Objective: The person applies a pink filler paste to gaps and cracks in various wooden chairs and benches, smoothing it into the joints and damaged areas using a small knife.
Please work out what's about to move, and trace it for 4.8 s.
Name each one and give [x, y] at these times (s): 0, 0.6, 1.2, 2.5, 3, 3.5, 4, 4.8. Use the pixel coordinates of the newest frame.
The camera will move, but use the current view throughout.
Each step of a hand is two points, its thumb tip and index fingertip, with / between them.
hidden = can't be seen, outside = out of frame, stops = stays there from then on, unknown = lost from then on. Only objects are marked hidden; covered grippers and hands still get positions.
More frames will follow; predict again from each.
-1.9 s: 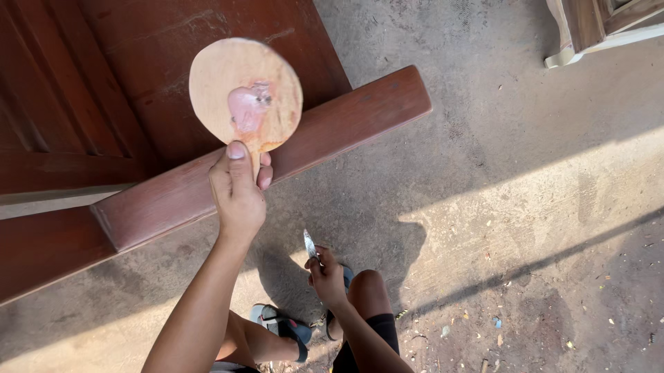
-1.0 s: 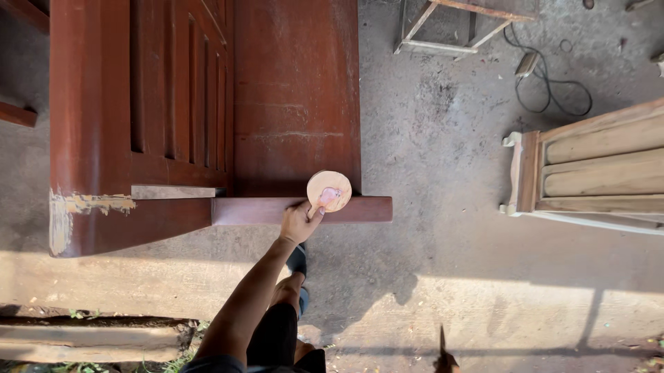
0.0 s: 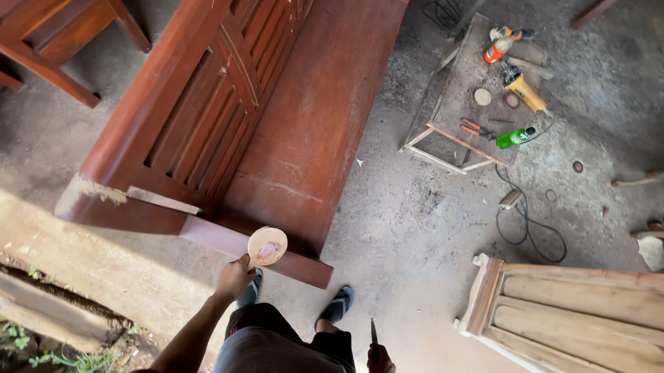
round wooden paddle with pink filler: [268, 247] [303, 254] [350, 185] [296, 180] [284, 195] [281, 189] [296, 168] [289, 161]
small metal knife: [373, 337] [476, 299] [480, 207] [240, 81] [230, 58] [321, 143] [350, 141] [350, 139]
left hand: [253, 270]/[250, 264] [310, 276]/[302, 275] [362, 206]/[361, 210] [315, 182]/[315, 186] [304, 198]/[305, 202] [300, 195]/[301, 197] [310, 177]/[314, 184] [304, 167]/[307, 173]
right hand: [367, 335]/[367, 332] [468, 296]/[469, 292] [475, 218]/[465, 212] [245, 71]/[230, 60] [234, 57]/[222, 39] [322, 149]/[315, 148] [349, 146]/[344, 153] [351, 145]/[347, 152]

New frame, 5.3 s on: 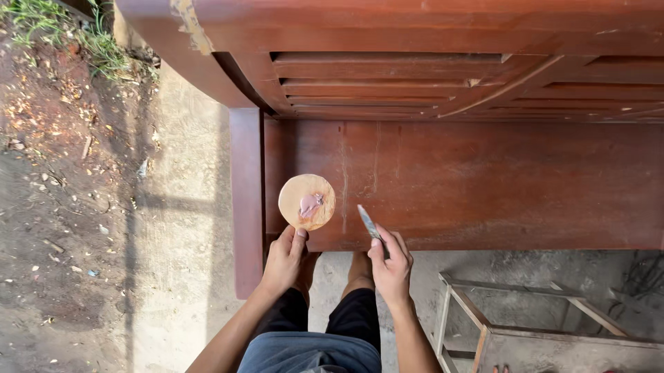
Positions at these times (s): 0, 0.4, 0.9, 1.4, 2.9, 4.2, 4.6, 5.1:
round wooden paddle with pink filler: [307, 202] [307, 200] [366, 231] [411, 303] [17, 280] outside outside outside
small metal knife: [371, 228] [336, 223] [391, 268] outside [280, 359] [240, 201] [309, 121] [408, 6]
left hand: [302, 229]/[305, 239] [301, 227]/[303, 233] [352, 255]/[341, 267] [391, 322]/[380, 329] [39, 320]/[50, 312] outside outside outside
right hand: [377, 242]/[379, 232] [352, 240]/[345, 229] [395, 300]/[397, 276] outside [274, 365]/[278, 371] [240, 177]/[237, 195] [236, 27]/[228, 49] outside

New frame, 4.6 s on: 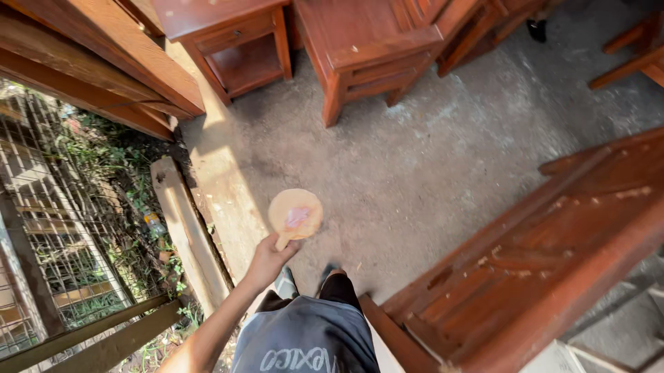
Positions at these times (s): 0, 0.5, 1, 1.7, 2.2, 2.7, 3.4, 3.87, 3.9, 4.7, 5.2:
round wooden paddle with pink filler: [296, 214] [341, 128] [369, 79] outside [443, 14] [496, 64] [522, 6] [543, 2] [546, 2] outside outside
small metal knife: [456, 339] [465, 239] [474, 147] [546, 49] [552, 2] [566, 7] outside outside outside outside hidden
red-brown wooden armchair: [379, 36] [379, 36] [379, 36] [379, 36] [379, 36] [379, 36] [379, 36] [379, 36] [379, 36] [374, 3] [377, 10]
left hand: [298, 243]/[297, 238] [346, 150]/[345, 159] [373, 97]/[370, 104] [432, 5]/[425, 10] [465, 19]/[465, 27] [515, 66]/[523, 72] [542, 1]/[547, 13] outside outside outside outside
right hand: [381, 314]/[379, 327] [398, 242]/[394, 255] [466, 142]/[461, 154] [533, 51]/[530, 63] [548, 3]/[543, 13] [567, 9]/[564, 16] outside outside outside outside outside

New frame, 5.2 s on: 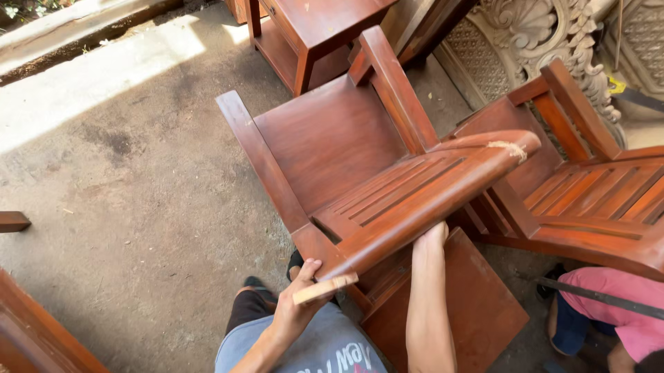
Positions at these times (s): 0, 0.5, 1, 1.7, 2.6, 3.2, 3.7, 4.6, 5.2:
round wooden paddle with pink filler: [325, 289] [218, 295] [115, 263] [11, 256] [221, 266] [257, 245] [260, 245] [271, 256] [265, 252]
small metal knife: hidden hidden hidden [306, 338] [291, 298] [271, 264] [264, 264] [268, 275] [269, 271]
red-brown wooden armchair: [358, 171] [340, 184] [315, 197] [281, 206] stops
left hand: [328, 290]/[324, 273] [236, 285]/[245, 284] [154, 262]/[145, 255] [92, 269]/[80, 263] [223, 289]/[217, 292] [254, 265]/[249, 261] [252, 263]/[248, 260] [255, 272]/[256, 269] [255, 271]/[253, 267]
right hand: [441, 194]/[430, 190] [393, 226]/[388, 223] [347, 253]/[348, 243] [314, 325]/[306, 317] [287, 296]/[284, 287] [288, 277]/[297, 269] [215, 233]/[234, 220] [213, 224]/[235, 217] [271, 251]/[279, 245]

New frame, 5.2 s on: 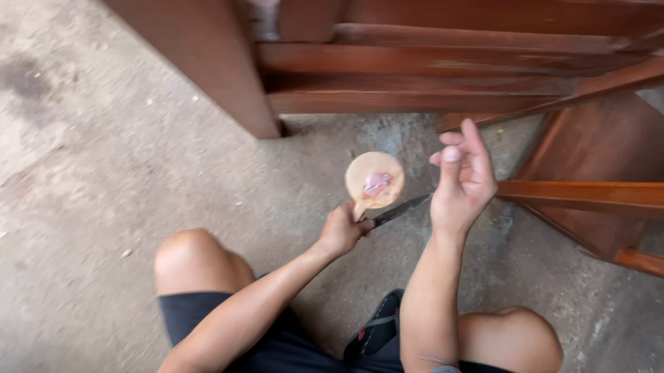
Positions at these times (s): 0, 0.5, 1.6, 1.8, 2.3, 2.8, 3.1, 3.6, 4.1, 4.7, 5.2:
round wooden paddle with pink filler: [375, 180] [351, 188] [345, 173] [347, 170] [347, 167] [346, 165] [354, 158] [353, 164] [374, 166] [382, 167] [400, 159]
small metal knife: [398, 211] [390, 217] [376, 199] [380, 194] [380, 191] [381, 188] [394, 184] [423, 192] [515, 156] [595, 97] [521, 156]
left hand: [371, 222]/[363, 216] [364, 229]/[357, 233] [356, 213]/[347, 216] [360, 210]/[349, 214] [360, 207]/[350, 211] [361, 206]/[352, 210] [373, 205]/[363, 208] [386, 213]/[371, 216] [384, 212]/[370, 211] [381, 209]/[368, 208] [392, 202]/[384, 193]
right hand: [443, 145]/[460, 119] [508, 144]/[522, 132] [473, 120]/[513, 109] [464, 126]/[499, 111] [463, 126]/[518, 104] [444, 128]/[474, 105] [448, 149]/[430, 134] [429, 193]/[408, 178] [517, 151]/[515, 134] [571, 120]/[584, 101] [507, 173]/[516, 156]

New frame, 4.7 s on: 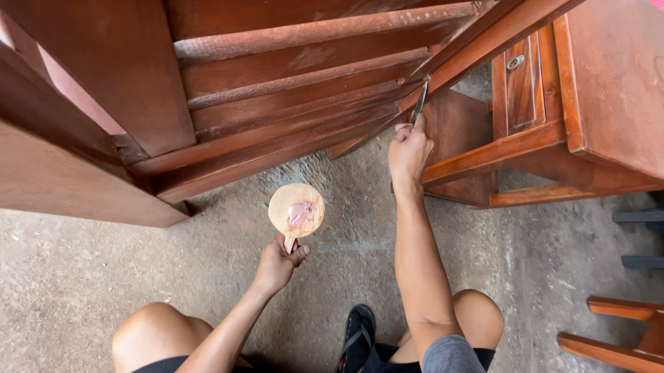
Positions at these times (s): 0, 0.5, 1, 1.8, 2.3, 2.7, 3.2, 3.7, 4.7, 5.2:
round wooden paddle with pink filler: [296, 210] [308, 198] [298, 193] [298, 200] [301, 201] [297, 203] [296, 202] [279, 200] [338, 208] [370, 191]
small metal knife: [417, 110] [390, 166] [355, 189] [420, 112] [395, 131] [400, 128] [397, 127] [379, 185] [394, 181] [388, 184]
left hand: [309, 246]/[297, 250] [315, 236]/[306, 231] [311, 231]/[302, 228] [311, 237]/[297, 241] [313, 236]/[300, 240] [310, 239]/[294, 243] [310, 238]/[295, 242] [290, 237]/[277, 241] [334, 225]/[342, 242] [369, 213]/[375, 230]
right hand: [410, 129]/[413, 114] [386, 182]/[387, 166] [352, 205]/[356, 188] [410, 138]/[428, 112] [387, 155]/[400, 130] [396, 153]/[410, 126] [394, 156]/[403, 130] [388, 212]/[385, 192] [397, 190]/[395, 180] [394, 196]/[394, 186]

